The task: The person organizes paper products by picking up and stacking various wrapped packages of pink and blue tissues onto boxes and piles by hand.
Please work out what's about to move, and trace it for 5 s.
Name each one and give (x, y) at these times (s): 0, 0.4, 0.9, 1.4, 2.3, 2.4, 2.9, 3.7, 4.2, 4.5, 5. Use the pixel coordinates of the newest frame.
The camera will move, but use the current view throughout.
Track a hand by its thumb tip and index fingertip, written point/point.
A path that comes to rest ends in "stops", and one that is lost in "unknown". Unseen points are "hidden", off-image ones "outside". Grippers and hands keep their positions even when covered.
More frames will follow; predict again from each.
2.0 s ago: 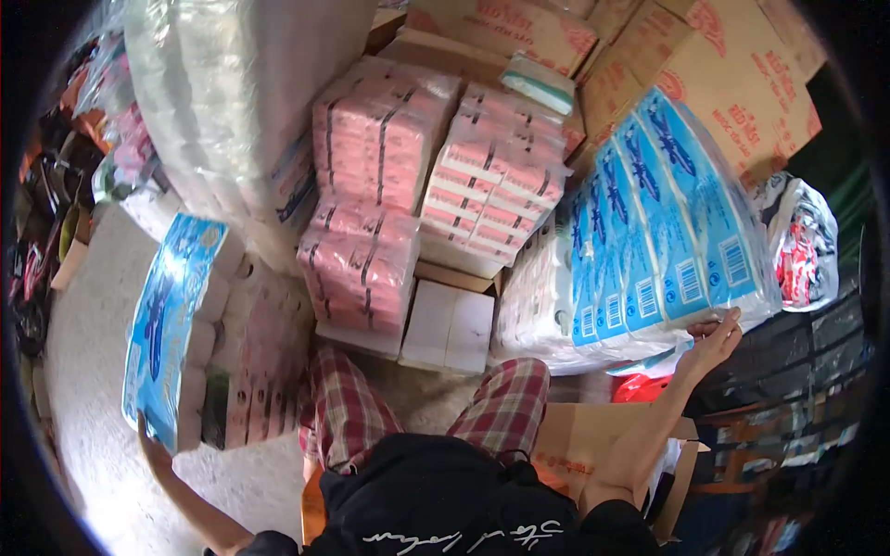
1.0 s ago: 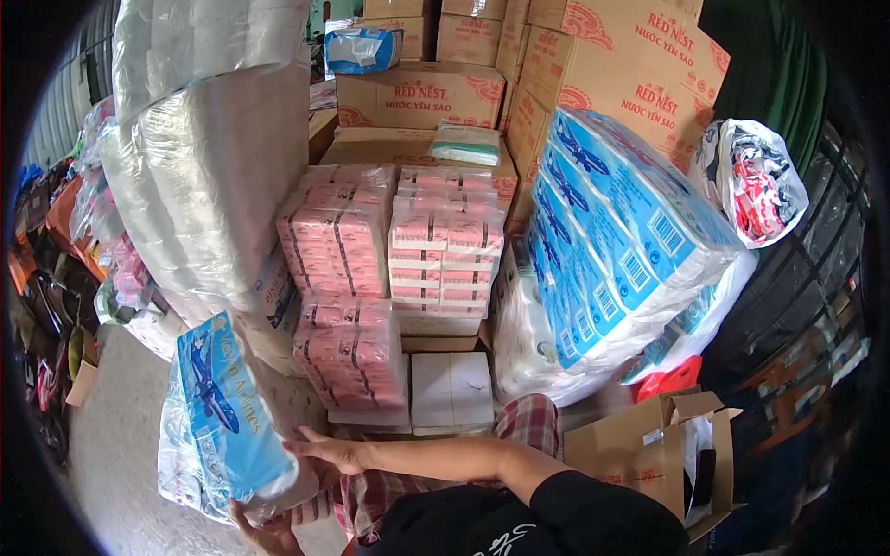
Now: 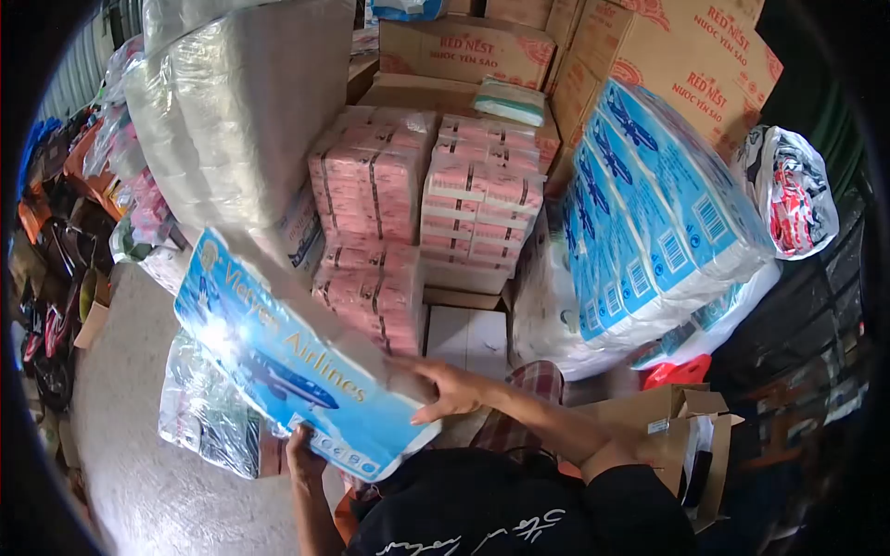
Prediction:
blue toilet paper pack: (299, 354) (369, 283) (721, 215) (739, 172) (712, 149) (704, 131) stops
pink tissue pack: (364, 303) (364, 303) (364, 303) (364, 303) (364, 303) (364, 303) (362, 318) (366, 326) (372, 317) (373, 363) (275, 367)
left hand: (291, 425)/(304, 405) (328, 367)/(344, 354) (699, 164)/(692, 160) (754, 168)/(704, 125) (682, 287)/(678, 237) (624, 305)/(618, 268) (407, 321)/(386, 279) (372, 341)/(373, 311) (369, 309)/(354, 282) (328, 314)/(344, 313) (177, 359)/(216, 347)
right hand: (418, 422)/(388, 360) (506, 424)/(504, 351) (783, 359)/(778, 325) (806, 241)/(802, 233) (792, 244)/(780, 228) (781, 251)/(777, 239) (701, 301)/(720, 298) (487, 374)/(485, 353) (472, 392)/(471, 370) (458, 386)/(435, 384) (353, 346)/(339, 355)

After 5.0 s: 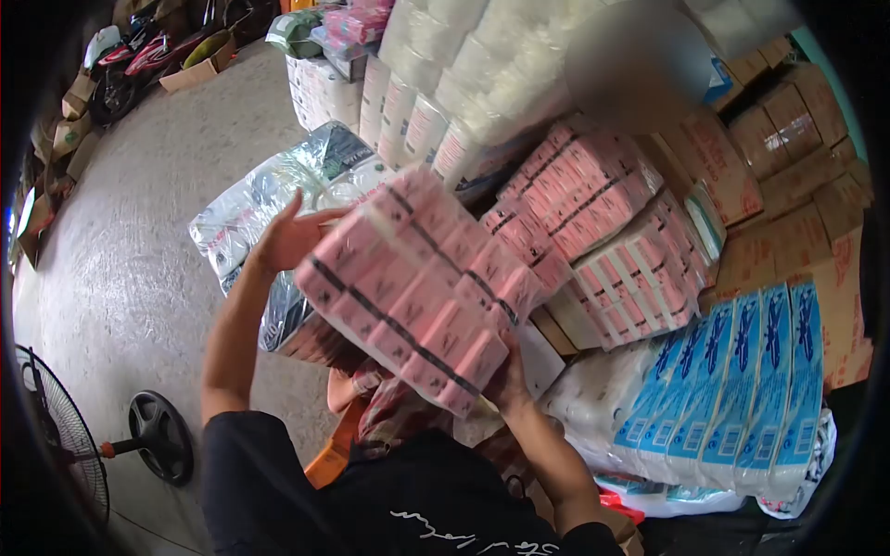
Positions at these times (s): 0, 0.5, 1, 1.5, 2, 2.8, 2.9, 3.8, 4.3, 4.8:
pink tissue pack: (414, 289) (349, 189) (347, 180) (348, 180) stops
pink tissue pack: (528, 239) (528, 239) (505, 258) (497, 265) (501, 286) (478, 353) (449, 361) (262, 270) (264, 264) (257, 265)
left hand: (299, 191)/(353, 213) (332, 234)/(317, 233) (335, 216)/(320, 214) (336, 218)/(327, 215) (390, 287)/(354, 269) (412, 376)/(424, 325) (363, 381)/(379, 331) (202, 274)/(215, 260) (204, 282)/(173, 291) (497, 293)/(495, 279)
right hand: (507, 331)/(472, 320) (378, 254)/(388, 243) (522, 263)/(549, 238) (510, 304)/(546, 271) (519, 318)/(547, 290) (567, 375)/(595, 305) (543, 409)/(569, 308) (446, 373)/(444, 347) (630, 337)/(632, 326) (622, 221)/(651, 208)

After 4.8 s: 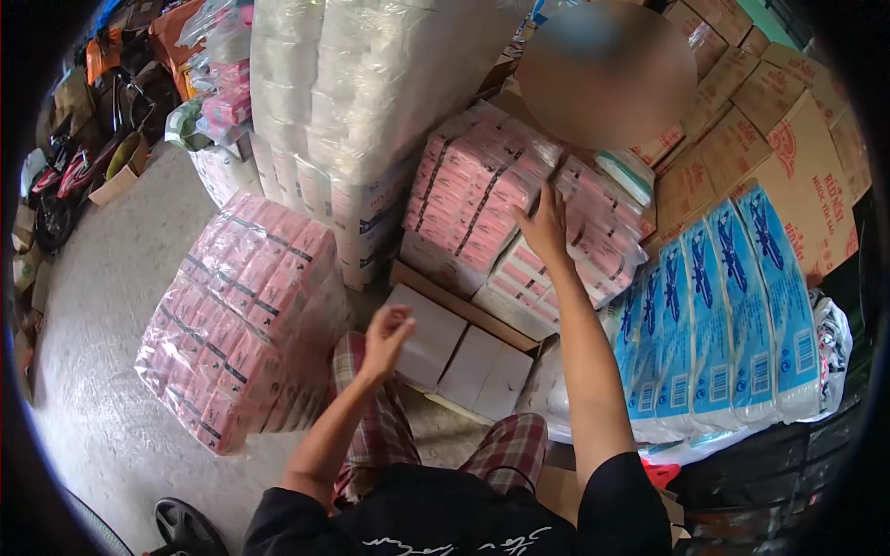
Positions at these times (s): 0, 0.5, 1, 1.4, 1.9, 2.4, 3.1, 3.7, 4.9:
pink tissue pack: (473, 192) (458, 196) (449, 268) (437, 352) (289, 247) (261, 239) (274, 238) (277, 238) (258, 243)
left hand: (410, 324)/(405, 311) (434, 338)/(423, 331) (411, 332)/(372, 298) (353, 367)/(374, 347) (187, 286)/(217, 261) (221, 275)/(200, 278) (242, 284)/(223, 271) (170, 221)/(172, 226) (178, 234)/(184, 236)
right hand: (516, 209)/(544, 184) (485, 220)/(514, 178) (485, 257)/(516, 211) (492, 306)/(499, 244) (378, 282)/(373, 247) (317, 222)/(325, 222) (343, 212)/(326, 223) (321, 213)/(324, 217) (318, 210)/(325, 208)

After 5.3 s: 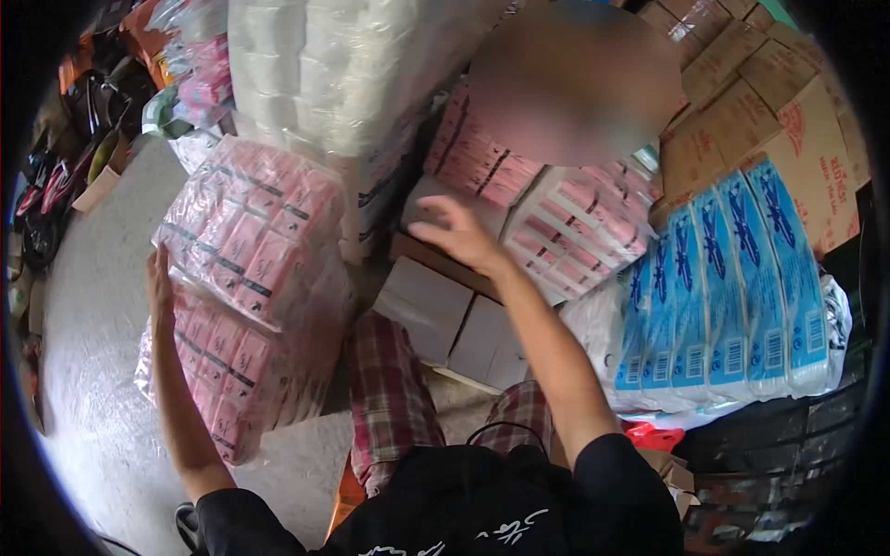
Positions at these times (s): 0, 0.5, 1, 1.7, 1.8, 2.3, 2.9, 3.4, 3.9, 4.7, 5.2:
pink and white tissue pack: (570, 236) (570, 233) (569, 247) (478, 386) (431, 393) (230, 417) (189, 374) stops
pink tissue pack: (622, 192) (622, 192) (622, 192) (622, 192) (622, 192) (622, 192) (622, 192) (622, 192) (582, 217) (587, 220) (567, 282)
left hand: (159, 249)/(160, 246) (251, 326)/(221, 291) (446, 378)/(435, 349) (439, 470)/(375, 372) (394, 489)/(313, 390) (201, 502)/(186, 470) (138, 428)/(151, 398) (159, 447)/(160, 420) (293, 350)/(300, 340) (408, 364)/(403, 349) (492, 376)/(459, 308)
right hand: (420, 226)/(422, 201) (586, 235)/(616, 197) (587, 279)/(617, 238) (545, 433)/(553, 371) (518, 451)/(525, 356) (325, 443)/(297, 387) (244, 393)/(216, 344) (314, 392)/(284, 355) (573, 232)/(589, 211) (585, 237)/(610, 199) (594, 287)/(610, 241)

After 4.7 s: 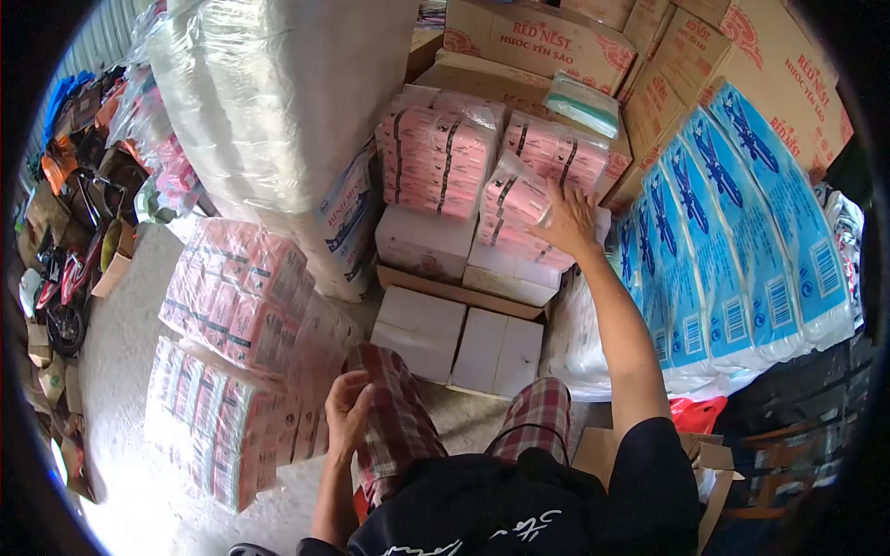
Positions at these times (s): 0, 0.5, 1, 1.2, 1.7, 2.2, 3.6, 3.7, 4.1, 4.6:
pink tissue pack: (535, 211) (526, 267) (492, 359) (467, 356) (259, 268) (216, 269) stops
pink tissue pack: (434, 160) (434, 160) (434, 160) (434, 160) (434, 160) (434, 160) (419, 167) (415, 169) (410, 201) (444, 351)
left hand: (371, 388)/(366, 376) (445, 390)/(400, 331) (416, 432)/(399, 362) (367, 430)/(359, 372) (171, 357)/(176, 331) (183, 321)/(183, 317) (369, 376)/(358, 369) (368, 375)/(357, 368) (371, 380)/(356, 371) (405, 420)/(367, 361)
right hand: (537, 230)/(552, 183) (535, 283)/(539, 231) (530, 393)/(494, 276) (580, 347)/(541, 282) (342, 271)/(337, 255) (261, 229)/(263, 241) (441, 183)/(460, 127) (439, 188)/(455, 137) (446, 224)/(451, 178) (489, 393)/(505, 290)

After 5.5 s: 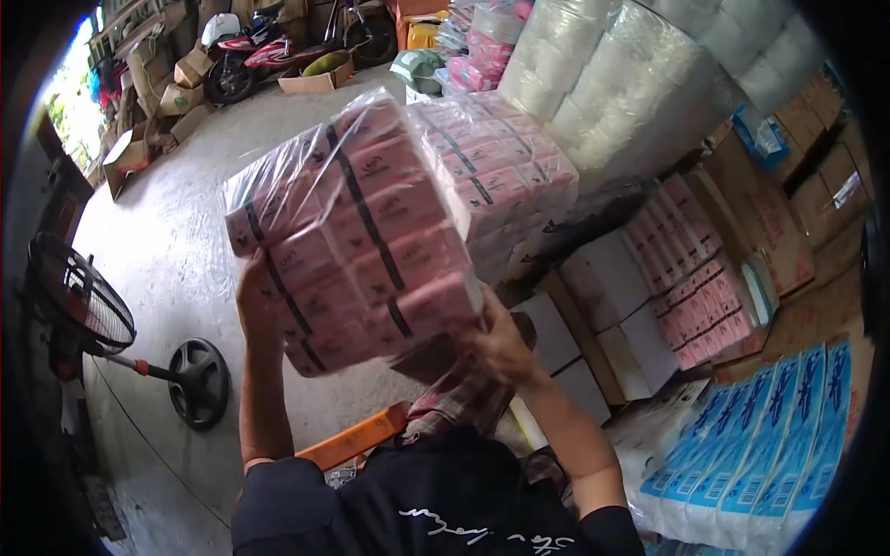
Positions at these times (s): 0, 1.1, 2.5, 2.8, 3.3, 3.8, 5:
pink tissue pack: (355, 236) (357, 220) (348, 212) stops
pink tissue pack: (702, 314) (702, 314) (700, 314) (689, 318) (678, 344) (625, 406) (554, 171)
left hand: (256, 253)/(282, 238) (313, 291)/(289, 264) (549, 325)/(544, 317) (550, 323)/(545, 316) (550, 350)/(547, 331) (572, 433)/(593, 351) (501, 156)/(494, 142)
right hand: (452, 329)/(459, 280) (441, 277)/(458, 236) (718, 314)/(746, 296) (705, 326)/(734, 304) (694, 359)/(717, 344) (654, 450)/(697, 386) (651, 250)/(655, 224)

